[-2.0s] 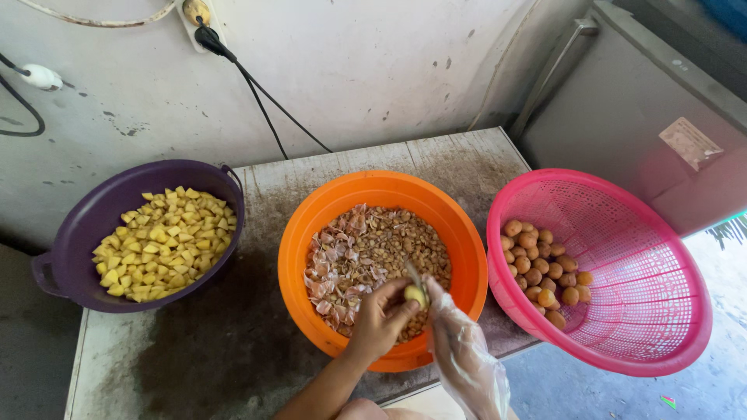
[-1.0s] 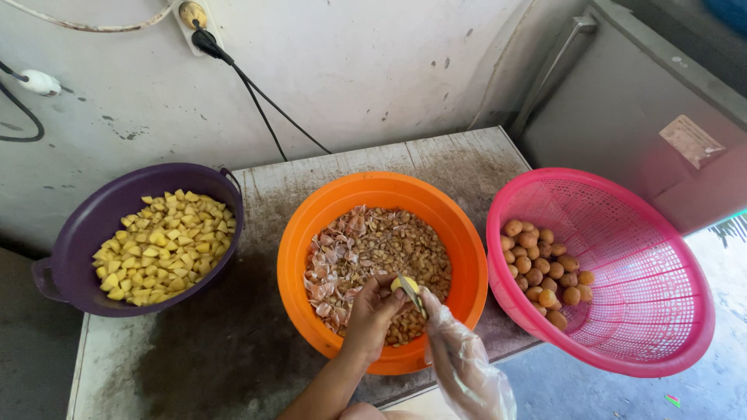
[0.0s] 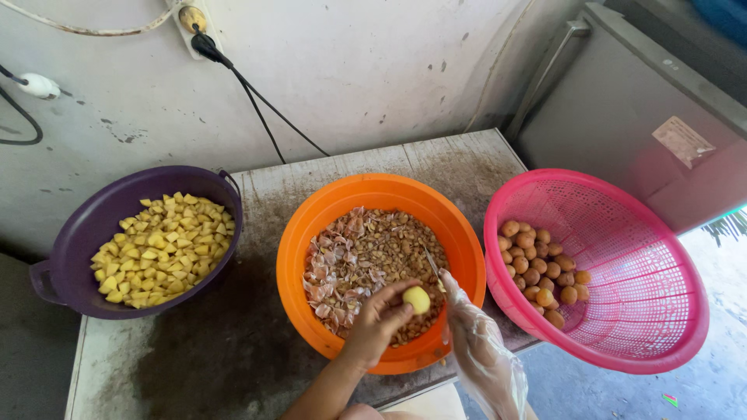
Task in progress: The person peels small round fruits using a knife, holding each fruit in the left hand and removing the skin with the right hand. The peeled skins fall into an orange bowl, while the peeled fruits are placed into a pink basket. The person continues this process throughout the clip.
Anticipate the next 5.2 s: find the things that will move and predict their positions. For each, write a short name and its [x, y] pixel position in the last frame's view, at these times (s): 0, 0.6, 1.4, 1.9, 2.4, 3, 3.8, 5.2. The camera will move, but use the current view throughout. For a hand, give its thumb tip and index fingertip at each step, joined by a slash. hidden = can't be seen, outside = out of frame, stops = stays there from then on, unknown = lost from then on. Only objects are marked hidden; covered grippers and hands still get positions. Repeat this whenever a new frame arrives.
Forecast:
small paring knife: [435, 271] [402, 299] [414, 280] [407, 296] [427, 280] [409, 299] [419, 300] [441, 282]
small round yellow fruit: [417, 300] [398, 284] [409, 297] [402, 284] [418, 306] [407, 289] [409, 293] [419, 301]
left hand: [411, 308]/[416, 286] [391, 290]/[394, 281] [407, 298]/[405, 295] [397, 291]/[399, 275] [415, 310]/[419, 293] [404, 297]/[401, 285] [404, 301]/[405, 281] [418, 313]/[420, 288]
right hand: [459, 313]/[445, 278] [423, 336]/[414, 298] [435, 313]/[427, 284] [433, 338]/[427, 303] [439, 317]/[435, 293] [432, 341]/[430, 306] [436, 338]/[441, 310] [451, 319]/[444, 289]

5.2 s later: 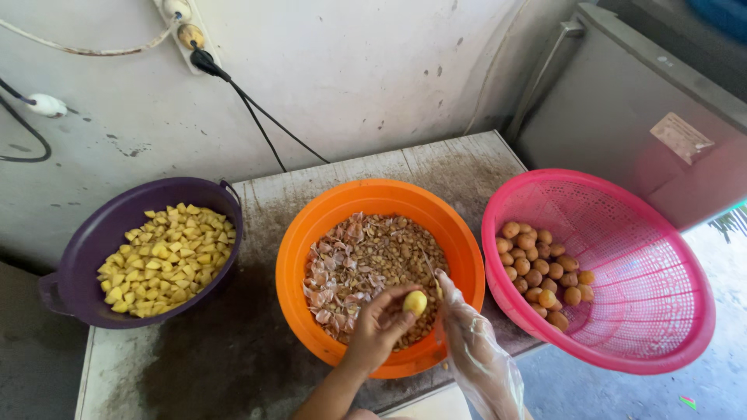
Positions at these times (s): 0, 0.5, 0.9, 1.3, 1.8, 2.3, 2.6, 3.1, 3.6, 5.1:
small paring knife: [437, 283] [414, 311] [409, 306] [404, 304] [421, 283] [413, 306] [420, 307] [425, 309] [427, 308] [419, 292]
left hand: [415, 315]/[416, 290] [402, 311]/[398, 289] [400, 306]/[402, 282] [401, 304]/[404, 287] [415, 319]/[419, 301] [407, 311]/[407, 294] [416, 320]/[415, 303] [414, 320]/[410, 305] [407, 311]/[408, 289] [405, 308]/[411, 293]
right hand: [447, 320]/[440, 290] [429, 344]/[422, 311] [429, 341]/[428, 311] [425, 336]/[416, 307] [434, 319]/[429, 291] [434, 340]/[429, 306] [436, 338]/[434, 308] [445, 346]/[444, 319] [441, 343]/[438, 308] [435, 334]/[428, 298]

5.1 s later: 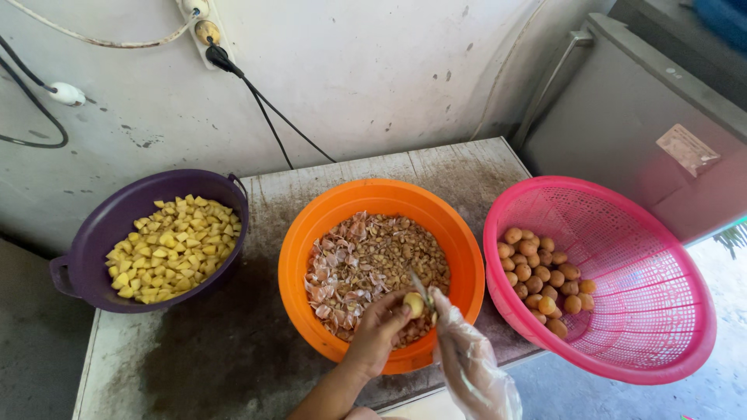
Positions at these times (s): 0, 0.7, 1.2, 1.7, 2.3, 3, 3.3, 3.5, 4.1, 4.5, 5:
small paring knife: [424, 293] [408, 306] [436, 270] [453, 312] [466, 304] [442, 293] [427, 284] [436, 270] [438, 270] [438, 290] [447, 274]
small round yellow fruit: [413, 304] [407, 297] [418, 303] [437, 294] [436, 300] [431, 291] [420, 283] [430, 290] [426, 298] [427, 291] [435, 305]
left hand: [409, 308]/[416, 295] [405, 305]/[405, 296] [410, 305]/[418, 289] [432, 305]/[433, 283] [440, 308]/[431, 289] [437, 304]/[426, 285] [423, 294]/[415, 277] [430, 300]/[426, 280] [422, 303]/[424, 282] [422, 296]/[426, 277] [435, 311]/[434, 293]
right hand: [438, 335]/[433, 299] [430, 343]/[421, 308] [454, 317]/[442, 290] [472, 342]/[459, 309] [494, 329]/[475, 303] [467, 322]/[450, 291] [451, 314]/[439, 283] [449, 301]/[448, 275] [444, 304]/[443, 275] [449, 325]/[449, 289] [453, 313]/[450, 286]

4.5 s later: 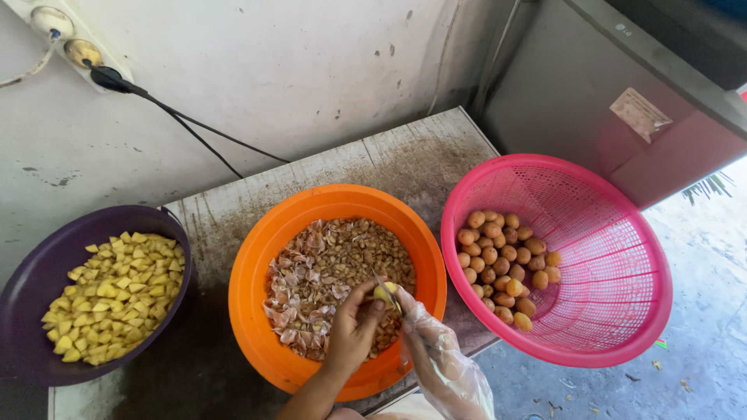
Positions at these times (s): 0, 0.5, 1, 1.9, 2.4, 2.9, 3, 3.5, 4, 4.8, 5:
small paring knife: [392, 299] [401, 278] [382, 297] [400, 301] [408, 306] [475, 310] [526, 309] [682, 325] [622, 326] [605, 321] [609, 321]
small round yellow fruit: [386, 294] [396, 308] [378, 295] [375, 325] [375, 314] [410, 301] [440, 296] [584, 295] [619, 309] stops
left hand: [381, 301]/[384, 279] [395, 316]/[393, 296] [377, 302]/[371, 287] [375, 335]/[369, 313] [371, 324]/[371, 301] [409, 310]/[403, 286] [438, 306]/[431, 283] [583, 305]/[574, 282] [623, 323]/[611, 299] stops
right hand: [407, 332]/[404, 295] [410, 318]/[405, 290] [402, 327]/[395, 297] [404, 320]/[394, 316] [424, 335]/[416, 340] [507, 320]/[468, 301] [559, 324]/[520, 299] [707, 322]/[658, 313] [635, 344]/[627, 304] [623, 345]/[614, 311] [624, 343]/[616, 309]

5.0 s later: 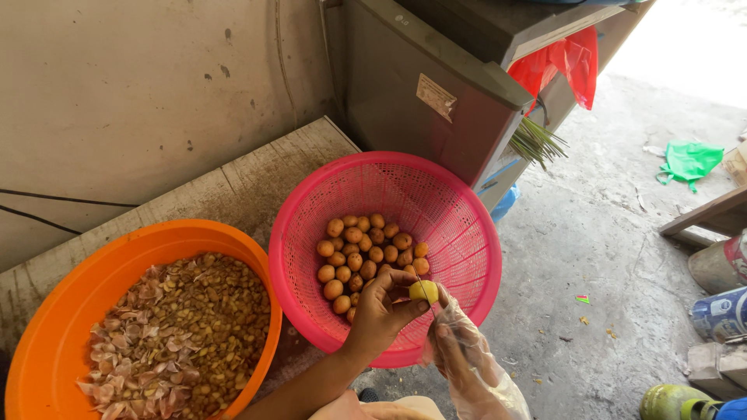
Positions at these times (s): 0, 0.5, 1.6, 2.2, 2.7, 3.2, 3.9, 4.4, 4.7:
small paring knife: [430, 306] [450, 311] [489, 302] [283, 310] [145, 335] [147, 329] [165, 316] [123, 327] [138, 314]
small round yellow-brown fruit: hidden hidden hidden [256, 312] [170, 334] [159, 332] [157, 321] stops
left hand: [425, 305]/[416, 283] [424, 300]/[416, 279] [420, 271]/[417, 259] [257, 320]/[258, 295] [171, 339]/[172, 325] [158, 338]/[157, 321] [150, 330]/[157, 314] [159, 325]/[160, 312] [160, 329]/[160, 309]
right hand: [438, 326]/[440, 291] [458, 296]/[444, 283] [500, 302]/[482, 286] [300, 335]/[293, 296] [171, 355]/[148, 323] [168, 345]/[151, 321] [176, 331]/[173, 309] [152, 348]/[132, 318] [158, 338]/[145, 313]

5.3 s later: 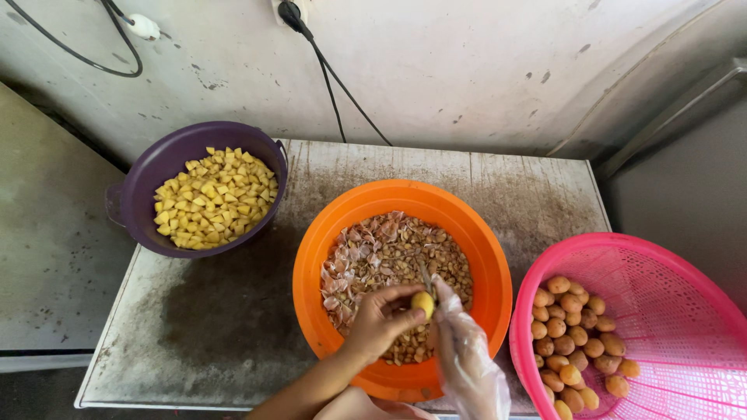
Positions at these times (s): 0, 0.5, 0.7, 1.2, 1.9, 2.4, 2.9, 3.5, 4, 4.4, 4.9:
small paring knife: [430, 286] [422, 300] [432, 284] [422, 304] [433, 291] [422, 302] [429, 298] [439, 290] [432, 289] [422, 303] [426, 288]
small round yellow-brown fruit: [423, 304] [415, 291] [424, 308] [414, 294] [423, 308] [415, 291] [415, 294] [427, 306] [424, 306] [416, 289] [419, 302]
left hand: [420, 312]/[422, 289] [412, 303]/[414, 281] [419, 317]/[423, 296] [413, 302]/[413, 285] [423, 312]/[428, 299] [412, 297]/[419, 278] [417, 305]/[420, 283] [423, 311]/[426, 288] [424, 315]/[426, 291] [412, 302]/[414, 279] [422, 313]/[425, 293]
right hand: [440, 325]/[442, 299] [434, 334]/[433, 298] [441, 325]/[441, 292] [433, 335]/[431, 299] [445, 327]/[440, 292] [434, 334]/[432, 301] [439, 332]/[437, 296] [444, 328]/[443, 296] [441, 329]/[442, 298] [435, 341]/[431, 302] [442, 321]/[435, 290]

